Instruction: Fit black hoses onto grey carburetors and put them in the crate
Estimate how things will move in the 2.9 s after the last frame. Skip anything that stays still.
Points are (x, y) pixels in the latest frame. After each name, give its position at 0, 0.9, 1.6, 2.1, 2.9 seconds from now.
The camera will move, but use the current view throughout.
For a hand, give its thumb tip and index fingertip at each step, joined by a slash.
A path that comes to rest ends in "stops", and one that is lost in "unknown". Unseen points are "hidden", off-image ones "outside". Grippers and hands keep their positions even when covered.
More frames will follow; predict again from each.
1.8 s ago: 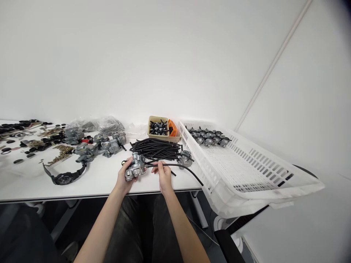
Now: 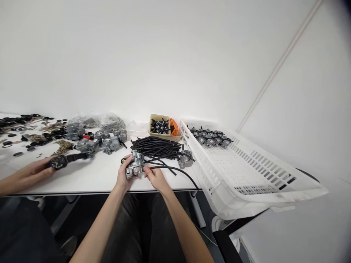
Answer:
long black hose: (173, 168) (172, 163) (152, 161) (150, 163) (149, 167)
left hand: (133, 157)/(134, 156) (135, 158)/(136, 155) (133, 159)/(139, 157) stops
right hand: (145, 167)/(146, 178) (149, 164)/(152, 168) (150, 165)/(152, 166) (148, 169)/(152, 166) (148, 167)/(144, 165)

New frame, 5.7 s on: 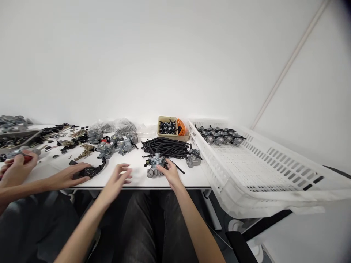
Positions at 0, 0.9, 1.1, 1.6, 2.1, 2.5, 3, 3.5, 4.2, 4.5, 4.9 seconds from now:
grey carburetor: (156, 165) (158, 161) (158, 163) (159, 164) (160, 162) (160, 163) (158, 162) (147, 158) (149, 158) stops
long black hose: (164, 164) (165, 164) (165, 165) (167, 163) (166, 161) (166, 161) (162, 164) (155, 162) (158, 163) stops
left hand: (138, 166)/(135, 162) (152, 154)/(150, 148) (151, 154)/(151, 148) (152, 157)/(157, 152) (157, 160)/(156, 150) (160, 161)/(162, 159) (158, 160)/(157, 156) (152, 157)/(144, 152) (154, 159)/(147, 152) stops
right hand: (157, 166)/(159, 159) (156, 168)/(162, 153) (158, 167)/(163, 154) (159, 165)/(163, 156) (161, 163)/(164, 155) (162, 163)/(163, 155) (164, 160)/(166, 153) (161, 165)/(158, 161) (165, 166)/(160, 165) stops

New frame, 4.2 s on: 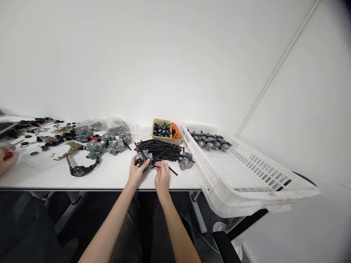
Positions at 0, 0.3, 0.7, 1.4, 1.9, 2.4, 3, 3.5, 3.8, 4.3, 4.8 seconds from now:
grey carburetor: (144, 159) (144, 160) (145, 160) (148, 162) (149, 163) (145, 164) (148, 168) (148, 166) (149, 164) (196, 144) (210, 150)
long black hose: (152, 164) (152, 165) (153, 166) (155, 163) (155, 162) (148, 168) (146, 173) (150, 169) (153, 166) (205, 149) hidden
left hand: (149, 160)/(142, 153) (149, 160)/(142, 153) (149, 160)/(144, 153) (150, 160)/(146, 153) (151, 160)/(148, 153) (140, 155)/(150, 158) (141, 155)/(153, 164) unknown
right hand: (159, 168)/(154, 167) (157, 168)/(153, 167) (159, 168)/(154, 167) (153, 167)/(157, 161) (155, 165)/(157, 167) (163, 161)/(159, 159) (152, 152)/(150, 150) (154, 154)/(152, 152) (147, 168)/(155, 152) (190, 153)/(203, 132) (208, 152)/(210, 143)

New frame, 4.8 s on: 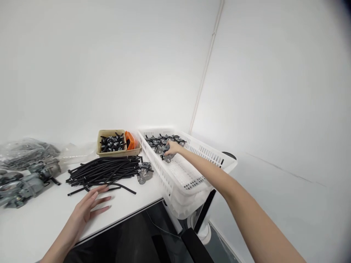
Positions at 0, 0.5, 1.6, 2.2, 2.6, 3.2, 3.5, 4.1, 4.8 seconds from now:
grey carburetor: (166, 152) (154, 149) hidden hidden hidden hidden hidden hidden hidden
grey carburetor: (145, 172) (145, 172) (142, 158) (166, 150) (162, 151) stops
left hand: (96, 189)/(105, 185) (100, 191)/(106, 186) (101, 193)/(108, 187) (103, 194)/(108, 188) (103, 193)/(108, 189) (102, 193)/(108, 189) (102, 193)/(108, 188) (95, 199)/(100, 195) outside
right hand: (165, 155)/(165, 145) (154, 157)/(153, 146) (152, 161)/(137, 150) (173, 150)/(164, 148) (169, 154)/(158, 148) (172, 156)/(165, 142) (167, 150)/(164, 141) (127, 190)/(125, 188) (134, 183)/(134, 182)

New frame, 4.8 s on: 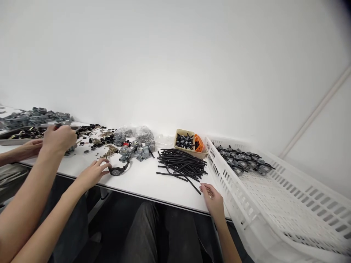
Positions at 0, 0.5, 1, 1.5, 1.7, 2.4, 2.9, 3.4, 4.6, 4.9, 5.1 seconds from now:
black wristwatch: (116, 171) (140, 178) (140, 184) (134, 178) (122, 175) (115, 174) stops
grey carburetor: (128, 153) (128, 153) (128, 153) (128, 153) (128, 153) (126, 153) (137, 152) (170, 181) (169, 178) stops
left hand: (110, 171)/(112, 170) (135, 189)/(133, 190) (133, 197)/(133, 196) (124, 188)/(125, 182) (116, 179)/(117, 176) (125, 158)/(120, 161) (141, 153)/(136, 151) (169, 176)/(171, 174) (156, 164)/(147, 148) (154, 163)/(144, 147) (154, 163)/(144, 147)
right hand: (203, 186)/(201, 186) (204, 186)/(202, 186) (204, 186)/(202, 186) (204, 187)/(202, 187) (204, 187)/(202, 187) (204, 187)/(202, 187) (204, 187)/(202, 188) (204, 187)/(202, 188) (177, 169)/(182, 151) (178, 169)/(184, 152) (179, 169)/(181, 159)

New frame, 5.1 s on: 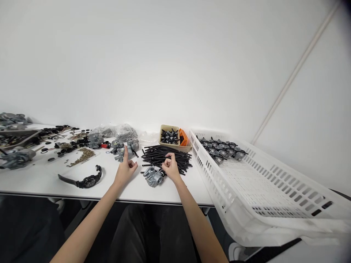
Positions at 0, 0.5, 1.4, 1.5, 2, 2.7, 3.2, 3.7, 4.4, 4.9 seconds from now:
grey carburetor: (154, 176) (154, 176) (152, 176) (152, 177) (151, 175) (151, 170) (150, 169) (150, 169) (151, 171) (152, 174)
black hose: hidden hidden (186, 160) (188, 163) (168, 158) hidden hidden hidden hidden hidden
short black hose with fitting: hidden hidden hidden hidden hidden (172, 136) (175, 136) (162, 161) (163, 166) (164, 170)
left hand: (137, 163)/(124, 147) (140, 164)/(139, 155) (150, 188)/(154, 164) (153, 190)/(156, 165) (155, 183)/(152, 166) (153, 176)/(150, 161) (154, 176)/(149, 161) (153, 176)/(149, 162) (152, 178)/(151, 164) (152, 180)/(153, 167)
right hand: (164, 165)/(165, 155) (165, 162)/(165, 156) (184, 160)/(183, 155) (185, 161)/(185, 157) (167, 159)/(164, 155) (169, 138)/(171, 135) (174, 137)/(172, 134) (159, 164)/(162, 160) (158, 171)/(163, 165) (159, 174)/(163, 168)

